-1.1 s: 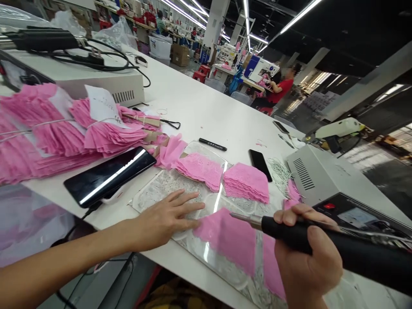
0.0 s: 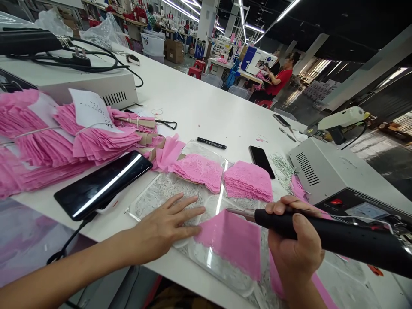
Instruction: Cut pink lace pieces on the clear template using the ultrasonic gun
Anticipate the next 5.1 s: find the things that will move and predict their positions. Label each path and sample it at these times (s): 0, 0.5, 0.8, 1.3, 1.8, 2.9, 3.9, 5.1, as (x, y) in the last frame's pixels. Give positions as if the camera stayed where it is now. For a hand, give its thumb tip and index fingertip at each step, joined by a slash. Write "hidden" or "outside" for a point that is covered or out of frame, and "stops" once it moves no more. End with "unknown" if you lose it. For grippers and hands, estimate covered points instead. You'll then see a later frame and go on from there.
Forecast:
black ultrasonic gun with metal tip: (332, 235) (329, 233) (326, 238) (320, 236) (307, 238) (292, 244) (358, 245) (399, 262)
left hand: (170, 227)/(200, 231) (171, 229)/(199, 231) (172, 227)/(200, 231) (174, 228)/(200, 232) (176, 229)/(198, 235) (179, 230)/(197, 235) unknown
right hand: (292, 215)/(295, 211) (290, 215)/(293, 214) (289, 219)/(289, 214) (281, 217)/(283, 215) (278, 222)/(277, 220) (263, 227)/(262, 223) (312, 220)/(312, 216) (344, 233)/(341, 230)

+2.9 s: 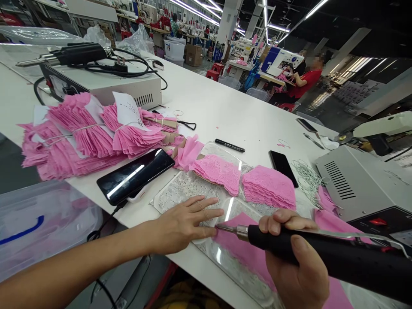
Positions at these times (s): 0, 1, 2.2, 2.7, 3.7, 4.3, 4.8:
black ultrasonic gun with metal tip: (328, 255) outside outside outside outside outside outside
right hand: (292, 233)/(291, 229) (350, 234)/(350, 229) (393, 254)/(389, 250) (402, 263)/(402, 259) outside outside outside

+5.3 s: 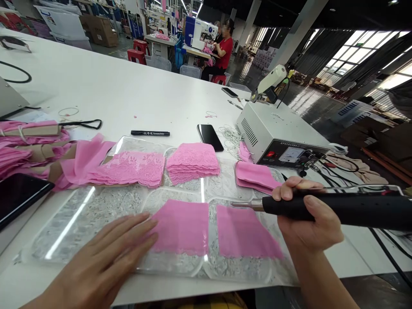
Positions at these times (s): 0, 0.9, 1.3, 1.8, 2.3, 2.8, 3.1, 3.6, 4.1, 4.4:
black ultrasonic gun with metal tip: (338, 209) (348, 197) (331, 201) (311, 203) (312, 202) (311, 210) (312, 209) (316, 218) (337, 208) (335, 208)
left hand: (130, 255)/(159, 240) (222, 235)/(233, 225) (222, 237)/(232, 225) (224, 243)/(231, 226) (223, 244)/(232, 228) (219, 267)/(230, 253) (219, 268)/(230, 254) (219, 268)/(232, 255) (228, 246)/(231, 229) (225, 244)/(229, 228)
right hand: (303, 199)/(303, 191) (312, 190)/(307, 182) (299, 192)/(294, 186) (284, 195)/(280, 187) (285, 195)/(282, 190) (287, 202)/(282, 196) (288, 204)/(284, 198) (288, 215)/(283, 209) (305, 199)/(305, 195) (299, 198)/(298, 194)

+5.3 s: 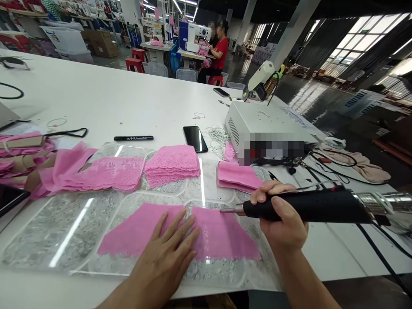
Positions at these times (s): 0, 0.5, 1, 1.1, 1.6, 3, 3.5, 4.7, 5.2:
black ultrasonic gun with metal tip: (309, 207) (325, 207) (345, 215) (348, 221) (345, 229) (369, 251) (387, 273) (289, 228) (289, 228)
pink lace piece: (220, 235) (220, 235) (220, 235) (220, 235) (220, 235) (220, 235) (220, 235) (180, 239) (129, 270)
left hand: (189, 245)/(201, 230) (188, 244)/(201, 230) (188, 244)/(201, 229) (188, 244)/(201, 229) (188, 244)/(201, 228) (187, 245)/(202, 227) (189, 246)/(203, 227) (157, 210)/(160, 215) (108, 246)/(113, 246)
right hand: (277, 198)/(275, 197) (287, 198)/(285, 196) (305, 203)/(301, 199) (308, 208)/(305, 204) (309, 215)/(304, 208) (335, 231)/(329, 226) (351, 246)/(346, 241) unknown

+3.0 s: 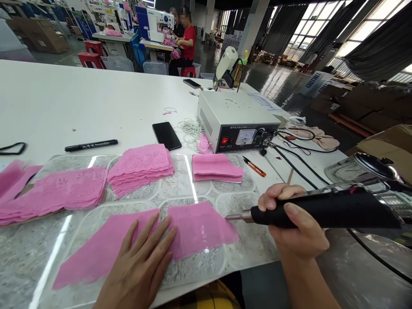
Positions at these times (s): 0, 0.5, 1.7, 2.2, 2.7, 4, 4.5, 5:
black ultrasonic gun with metal tip: (325, 211) (339, 226) (267, 205) stops
pink lace piece: (199, 228) (199, 228) (152, 245) (91, 296) (87, 295) outside stops
pink lace piece: hidden hidden (137, 173) (137, 173) (137, 173) (135, 169) (132, 169) (120, 227)
left hand: (165, 251)/(178, 229) (166, 251)/(179, 228) (122, 224)/(127, 228) (67, 279)/(73, 278) (62, 297)/(79, 282) (124, 175)/(125, 171) (118, 160)/(119, 156) (65, 254)/(66, 266)
right hand: (289, 205)/(284, 202) (302, 215)/(298, 211) unknown

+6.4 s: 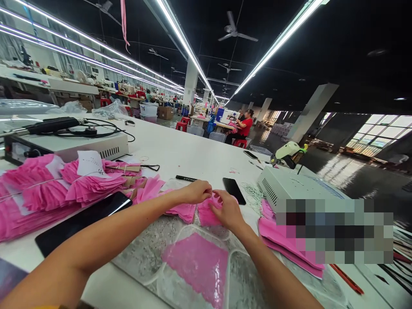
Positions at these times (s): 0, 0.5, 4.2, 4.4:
pink lace piece: (200, 264) (200, 264) (212, 267) (211, 268)
pink lace piece: (211, 204) (219, 201) (260, 276) (260, 276)
left hand: (214, 197)/(212, 194) (211, 199)/(208, 195) (207, 277)/(221, 256) (205, 283)/(218, 257)
right hand: (212, 202)/(212, 193) (220, 187)/(222, 189) unknown

